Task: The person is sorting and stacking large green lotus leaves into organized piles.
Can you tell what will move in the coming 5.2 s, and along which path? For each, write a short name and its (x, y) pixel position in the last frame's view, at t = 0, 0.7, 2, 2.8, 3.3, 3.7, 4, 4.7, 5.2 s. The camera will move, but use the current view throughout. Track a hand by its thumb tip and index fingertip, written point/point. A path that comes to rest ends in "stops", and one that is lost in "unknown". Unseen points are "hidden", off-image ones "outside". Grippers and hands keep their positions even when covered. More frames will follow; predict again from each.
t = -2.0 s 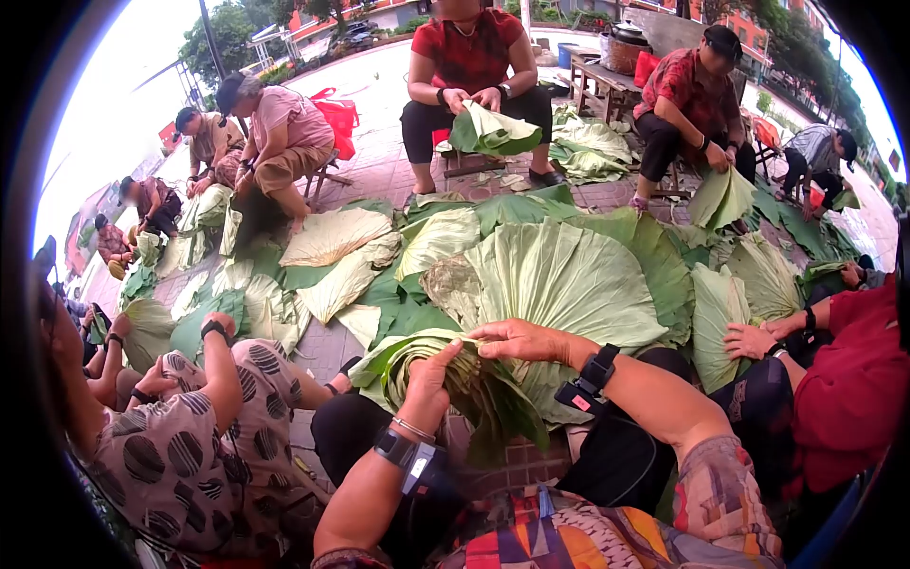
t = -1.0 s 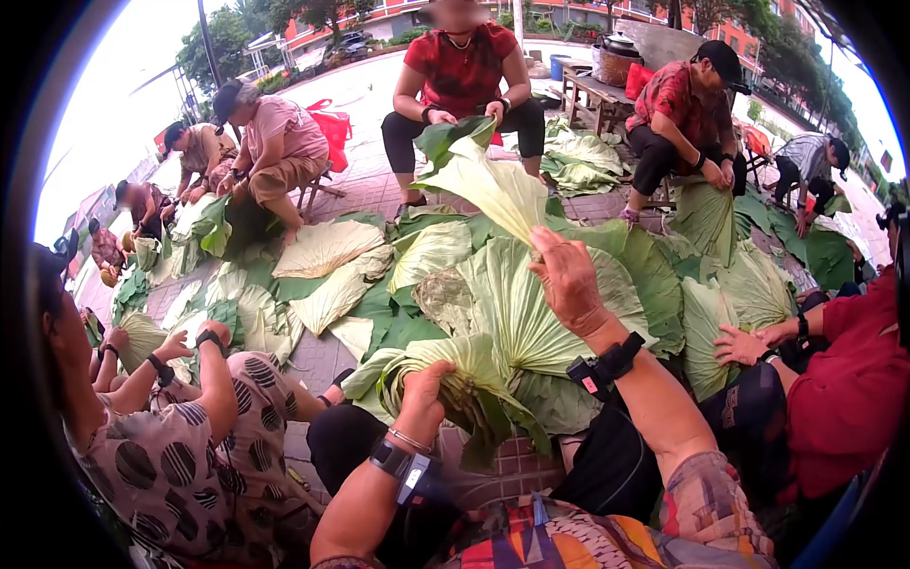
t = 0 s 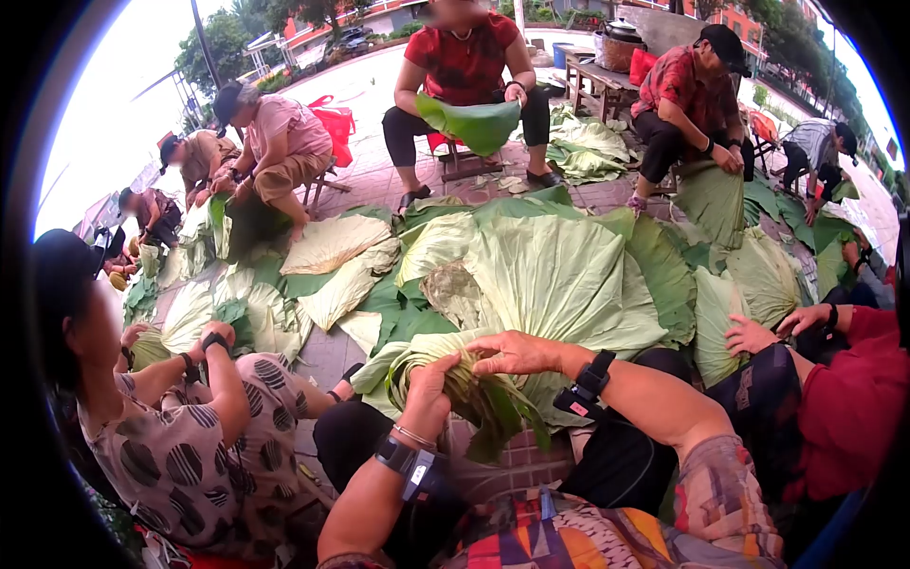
rolled bunch of lotus leaves: (455, 381) (455, 381) (447, 393) (447, 382) (453, 386) (460, 387) (436, 377) (457, 379) (443, 380)
large green lotus leaf: hidden (504, 318) (538, 291) hidden hidden hidden hidden hidden hidden
large green lotus leaf: hidden hidden hidden (514, 282) (541, 293) (541, 293) (541, 293) hidden hidden
large green lotus leaf: hidden hidden hidden hidden hidden hidden (496, 383) (515, 286) (523, 292)
right hand: (481, 376)/(468, 344) (524, 272)/(521, 258) (481, 371)/(467, 358) (553, 244)/(546, 225) (485, 387)/(470, 345) (486, 379)/(467, 347) (492, 336)/(475, 327) (529, 278)/(527, 254) (469, 385)/(460, 353)

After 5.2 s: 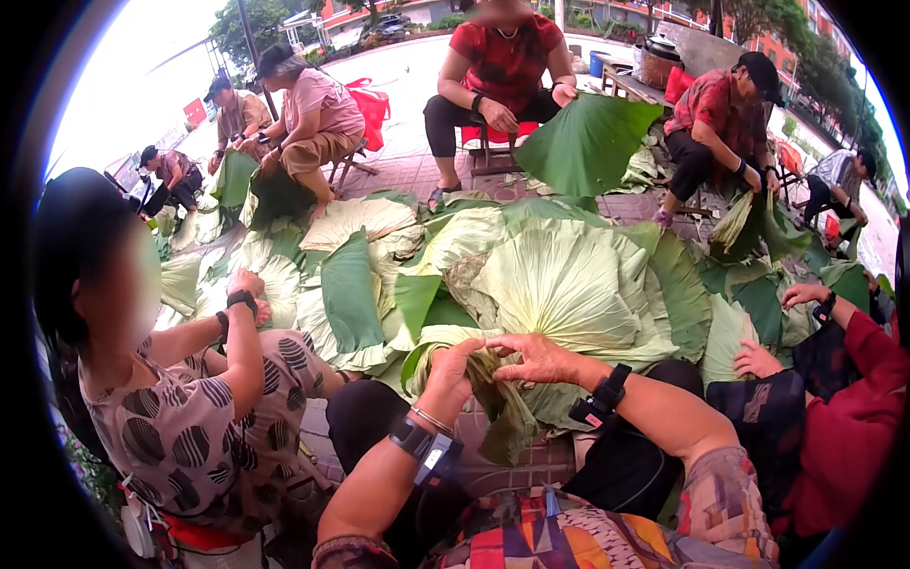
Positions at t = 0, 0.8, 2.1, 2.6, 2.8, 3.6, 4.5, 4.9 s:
rolled bunch of lotus leaves: (469, 370) (488, 365) (488, 372) (498, 364) (495, 357) (479, 365) (487, 356) (486, 358)
large green lotus leaf: hidden (525, 328) (567, 296) (567, 296) hidden hidden hidden hidden
large green lotus leaf: hidden hidden hidden (531, 320) (561, 281) (572, 296) hidden hidden
left hand: (478, 334)/(481, 337) (485, 347)/(484, 342) (490, 349)/(489, 339) (493, 351)/(491, 340) (488, 349)/(485, 340) (486, 342)/(484, 334) stops
right hand: (497, 376)/(488, 344) (563, 276)/(558, 275) (506, 360)/(499, 340) (569, 267)/(566, 267) (624, 233)/(620, 225) (501, 378)/(494, 342) (596, 236)/(597, 224) (507, 360)/(500, 323)

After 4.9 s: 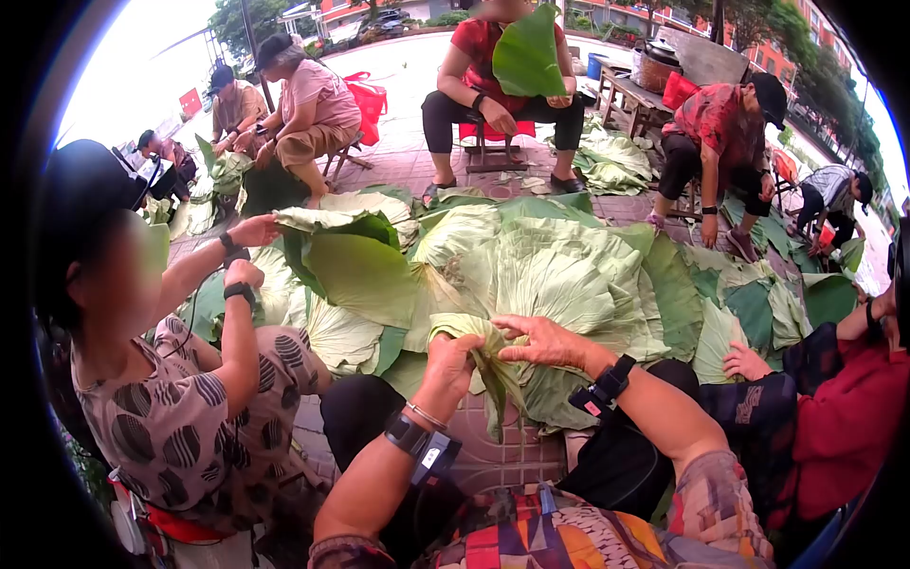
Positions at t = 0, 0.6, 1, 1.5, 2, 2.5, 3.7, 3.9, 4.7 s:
rolled bunch of lotus leaves: (481, 353) (470, 341) (480, 338) (478, 350) (473, 350) (490, 357) (522, 326) (508, 309) (528, 364)
large green lotus leaf: hidden (517, 364) (546, 292) (621, 267) stops
left hand: (479, 334)/(476, 322) (482, 335)/(480, 323) (473, 342)/(470, 327) (473, 340)/(462, 330) (475, 337)/(467, 326) (475, 327)/(479, 324) (454, 315)/(445, 304) (456, 316)/(452, 306) (487, 324)/(509, 331)
right hand: (502, 355)/(495, 318) (516, 319)/(508, 318) (596, 242)/(591, 240) (533, 314)/(532, 287) (495, 379)/(492, 331) (509, 335)/(508, 327) (577, 254)/(561, 260) (557, 277)/(542, 265) (519, 355)/(501, 344)

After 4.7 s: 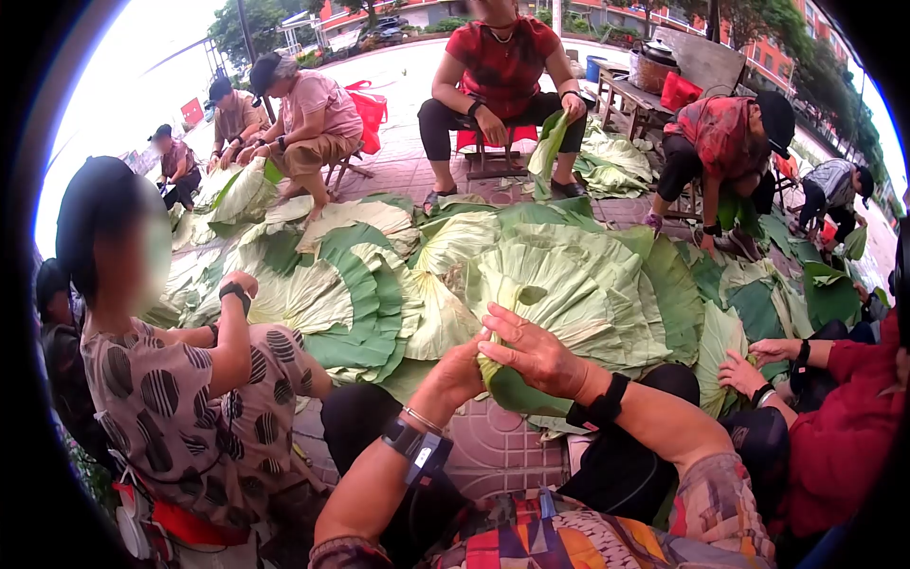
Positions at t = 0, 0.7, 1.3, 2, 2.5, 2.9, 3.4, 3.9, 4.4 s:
rolled bunch of lotus leaves: (519, 363) (449, 301) (519, 263) (445, 273) (449, 273) (500, 326) (712, 360) (619, 376) (525, 374)
left hand: (478, 323)/(502, 331) (447, 328)/(435, 293) (467, 311)/(466, 299) (464, 307)/(473, 293) (485, 316)/(484, 300) (421, 307)/(420, 296) (420, 314)/(424, 304) (410, 322)/(412, 314) unknown
right hand: (508, 353)/(488, 341) (503, 325)/(506, 315) (522, 300)/(519, 288) (493, 327)/(510, 281) (508, 310)/(502, 293) (576, 315)/(563, 312) (643, 328)/(625, 334) (575, 349)/(561, 350) (563, 335)/(560, 329)

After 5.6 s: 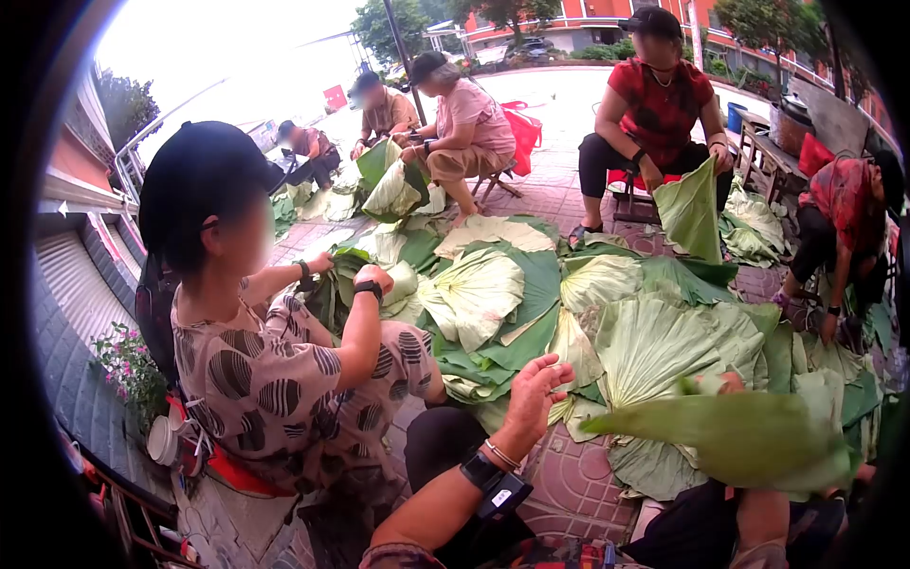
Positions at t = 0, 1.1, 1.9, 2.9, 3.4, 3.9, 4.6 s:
rolled bunch of lotus leaves: (732, 434) (637, 425) (754, 431) (612, 385) (637, 378) (645, 437) (768, 429)
right hand: (684, 412)/(677, 409) (688, 406)/(679, 406) (700, 375)/(682, 398) (645, 411)/(655, 378) (679, 400)/(674, 379) (682, 435)/(690, 430) (691, 444)/(684, 428)

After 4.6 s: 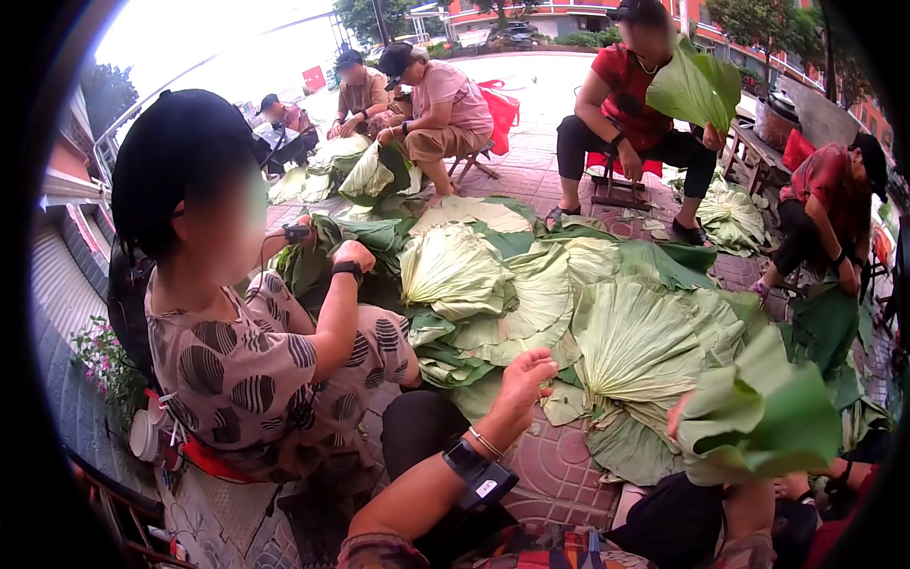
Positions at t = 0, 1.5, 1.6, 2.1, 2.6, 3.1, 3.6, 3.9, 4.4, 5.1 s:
rolled bunch of lotus leaves: (754, 415) (605, 418) (613, 404) (601, 415) (612, 415) (612, 445) (604, 453) (594, 439) (587, 440) (607, 469)
right hand: (675, 428)/(668, 412) (660, 415)/(656, 407) (654, 427)/(652, 414) (648, 449)/(637, 433) (650, 447)/(643, 439) (676, 454)/(658, 439) (670, 457)/(658, 446) (662, 424)/(653, 416) (654, 435)/(645, 421) (690, 457)/(665, 447)

